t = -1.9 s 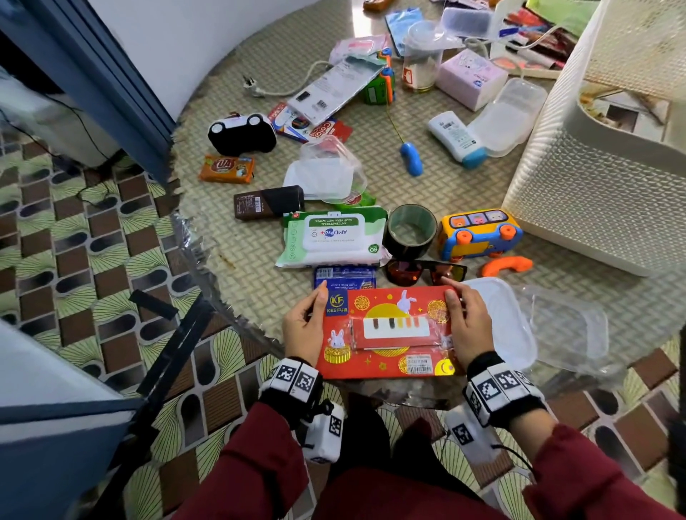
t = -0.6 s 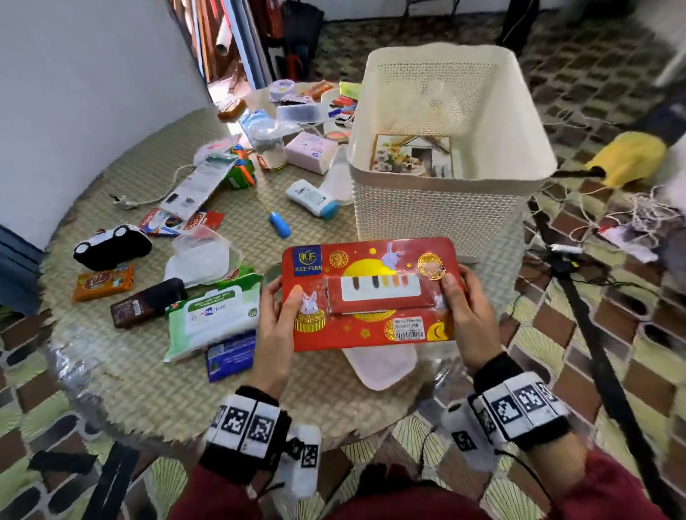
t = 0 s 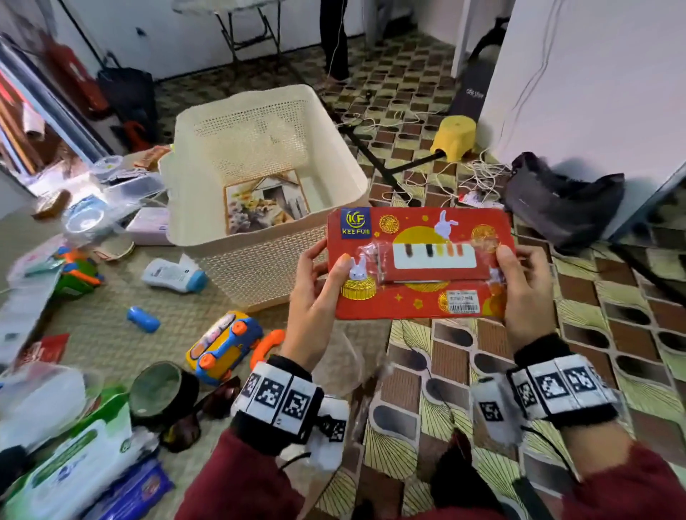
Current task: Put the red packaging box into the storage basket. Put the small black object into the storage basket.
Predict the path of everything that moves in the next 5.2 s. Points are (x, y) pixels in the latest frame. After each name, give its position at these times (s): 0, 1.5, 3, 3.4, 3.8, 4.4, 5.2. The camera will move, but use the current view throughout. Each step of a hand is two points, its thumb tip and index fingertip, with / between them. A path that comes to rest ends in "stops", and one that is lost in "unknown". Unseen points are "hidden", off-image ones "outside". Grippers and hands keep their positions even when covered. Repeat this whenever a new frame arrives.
red rectangular tin box: (420, 264) (297, 14) (251, 163) (244, 181) (244, 182) (244, 183) (248, 149)
left hand: (340, 263)/(331, 243) (254, 13)/(239, 6) (255, 183)/(237, 202) (253, 199)/(236, 223) (251, 203)/(234, 222) (250, 204)/(231, 226) (200, 50)/(191, 47)
right hand: (500, 250)/(501, 254) outside (240, 161)/(226, 157) (243, 174)/(231, 171) (240, 176)/(228, 176) (240, 173)/(226, 173) (211, 39)/(200, 46)

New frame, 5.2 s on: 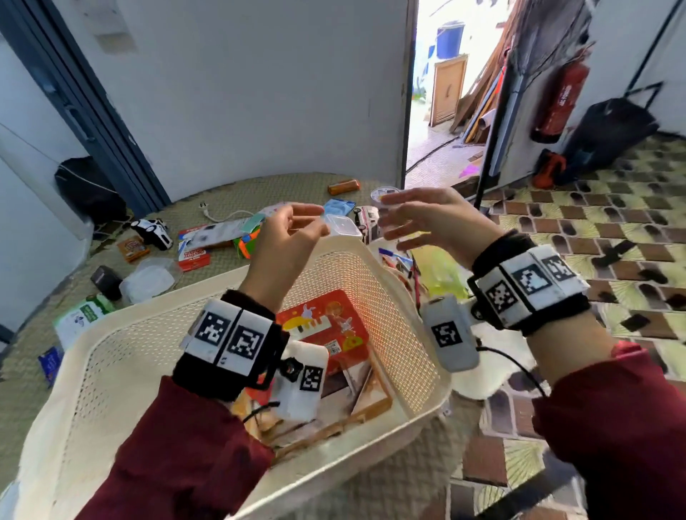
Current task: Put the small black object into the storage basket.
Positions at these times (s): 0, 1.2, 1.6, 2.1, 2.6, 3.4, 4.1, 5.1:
black plug adapter: hidden (536, 297) (526, 299) (514, 266) (471, 237) (280, 412) (352, 445) (381, 425)
black and yellow plug adapter: hidden (479, 336) (473, 342) (495, 282) (418, 309) (174, 448) (188, 451) (197, 455)
left hand: (318, 222)/(320, 211) (492, 340)/(473, 322) (480, 353)/(472, 333) (504, 289)/(486, 268) (447, 299)/(410, 286) (203, 430)/(168, 427) (214, 433)/(181, 430) (225, 441)/(195, 433)
right hand: (385, 214)/(376, 208) (533, 312)/(527, 296) (517, 314)/(510, 292) (502, 279)/(497, 257) (459, 259)/(435, 231) (294, 422)/(265, 424) (361, 437)/(338, 456) (311, 409)/(272, 399)

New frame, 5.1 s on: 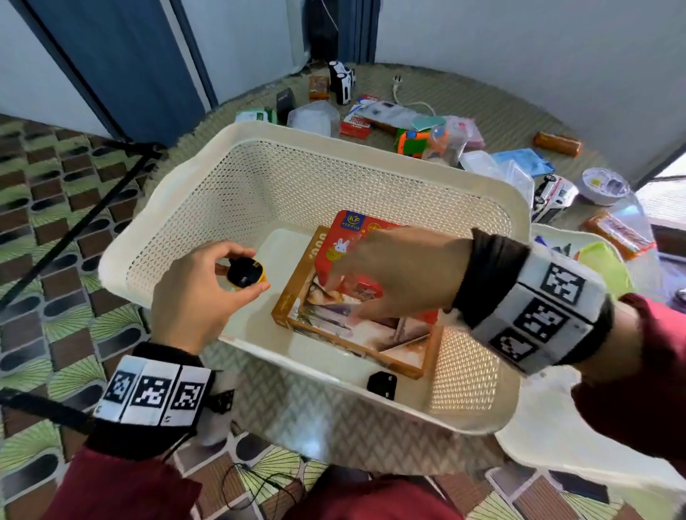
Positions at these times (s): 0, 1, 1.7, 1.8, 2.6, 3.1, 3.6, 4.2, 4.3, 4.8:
black plug adapter: (382, 385) (382, 385) (382, 385) (382, 385) (382, 385) (382, 385) (409, 392) (408, 387) (409, 386) (414, 389)
black and yellow plug adapter: (245, 272) (327, 160) (362, 349) (365, 354) (361, 371) (379, 382) stops
left hand: (268, 280)/(254, 256) (333, 198)/(347, 139) (358, 371)/(380, 356) (358, 378)/(377, 365) (350, 375)/(375, 377) (374, 389)/(381, 386) (403, 404)/(415, 392) (391, 395)/(415, 395) (385, 394)/(415, 389) (364, 377)/(382, 382)
right hand: (341, 316)/(319, 281) (500, 325)/(538, 269) (502, 345)/(534, 295) stops

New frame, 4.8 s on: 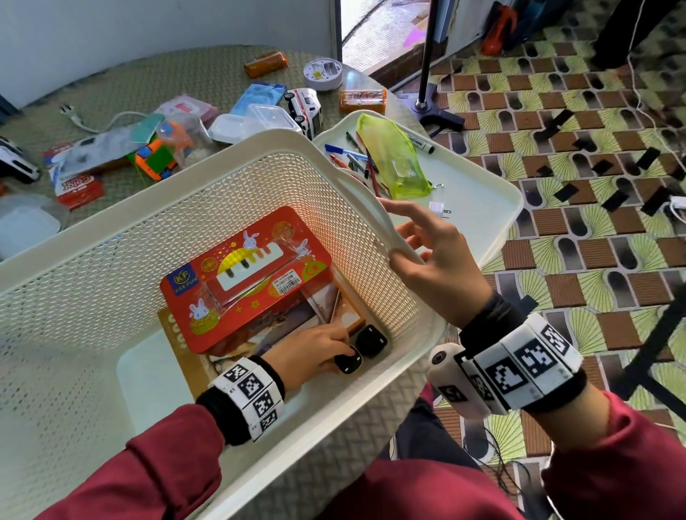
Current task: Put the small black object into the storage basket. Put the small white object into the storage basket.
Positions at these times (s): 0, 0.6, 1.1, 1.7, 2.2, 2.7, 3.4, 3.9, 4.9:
white three-pin plug adapter: hidden hidden hidden (499, 207) (429, 232) (402, 242) (450, 173) (384, 197) (304, 368)
white cube charger: (437, 209) (437, 209) (437, 209) (437, 209) (438, 211) (438, 213) (462, 155) (434, 88) (232, 205)
left hand: (335, 372)/(349, 358) (362, 347)/(372, 328) (352, 274)/(361, 263) (489, 34)/(471, 71) (512, 161)/(505, 171) (428, 245)/(397, 225) (474, 179)/(443, 160) (421, 200)/(367, 173) (309, 385)/(306, 352)
right hand: (386, 249)/(375, 198) (384, 249)/(375, 201) (386, 226)/(377, 203) (509, 111)/(491, 105) (492, 165)/(485, 165) (439, 225)/(425, 208) (460, 171)/(455, 142) (446, 115)/(422, 55) (221, 215)/(229, 185)

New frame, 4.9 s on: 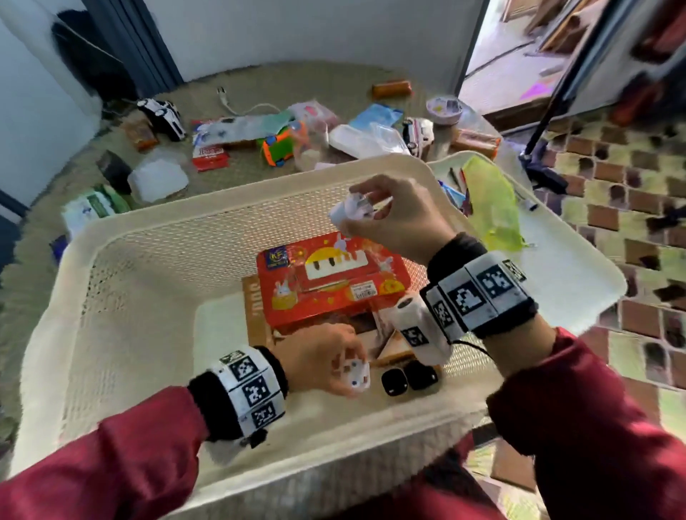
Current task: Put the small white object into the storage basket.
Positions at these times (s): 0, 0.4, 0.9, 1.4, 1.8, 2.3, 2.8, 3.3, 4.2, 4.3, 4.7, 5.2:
white three-pin plug adapter: (356, 374) (361, 399) (366, 400) (371, 398) stops
white cube charger: (352, 211) (366, 224) (370, 230) (368, 236) (338, 249) (306, 330) (352, 388) (363, 379) (366, 380) (367, 380) (368, 382) (373, 375)
left hand: (359, 392)/(363, 361) (360, 414)/(361, 390) (361, 405)/(355, 396) (362, 400)/(370, 381) (326, 318)/(324, 308) (192, 395)/(179, 386) (150, 479)/(150, 425) (133, 503)/(142, 437) (133, 501)/(155, 434) (132, 502)/(154, 435) (129, 503)/(154, 433) (128, 506)/(154, 435)
right hand: (341, 217)/(353, 193) (356, 232)/(367, 206) (360, 237)/(370, 211) (361, 243)/(370, 209) (327, 268)/(328, 236) (306, 351)/(290, 330) (362, 384)/(334, 390) (366, 376)/(342, 384) (379, 372)/(344, 385) (379, 374)/(346, 384) (363, 383)/(340, 395) (366, 370)/(347, 393)

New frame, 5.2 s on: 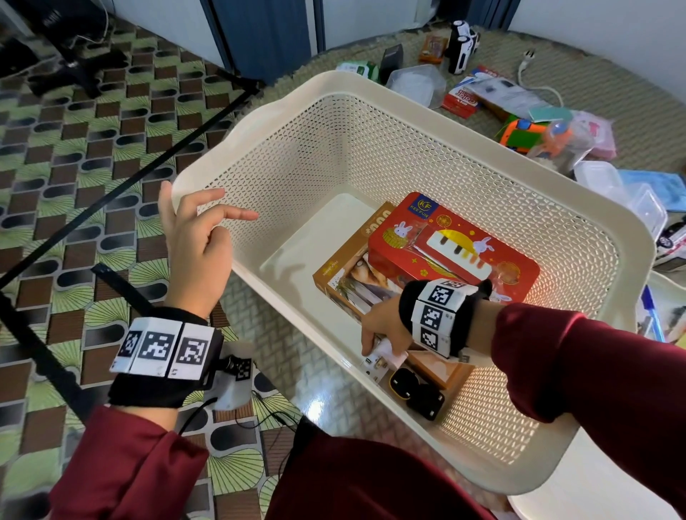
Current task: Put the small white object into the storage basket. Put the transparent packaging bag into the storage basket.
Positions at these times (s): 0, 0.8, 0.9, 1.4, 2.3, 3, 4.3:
left hand: (210, 233)/(252, 217) (212, 231)/(253, 217) (212, 231)/(252, 216) (213, 230)/(253, 215) (272, 196)/(270, 178) (315, 346)/(346, 324) outside
right hand: (390, 346)/(362, 343) (388, 344)/(365, 349) (387, 346)/(364, 347) (377, 332)/(360, 336) (384, 210)/(361, 212) (464, 418)/(422, 393) (117, 328)/(118, 324)

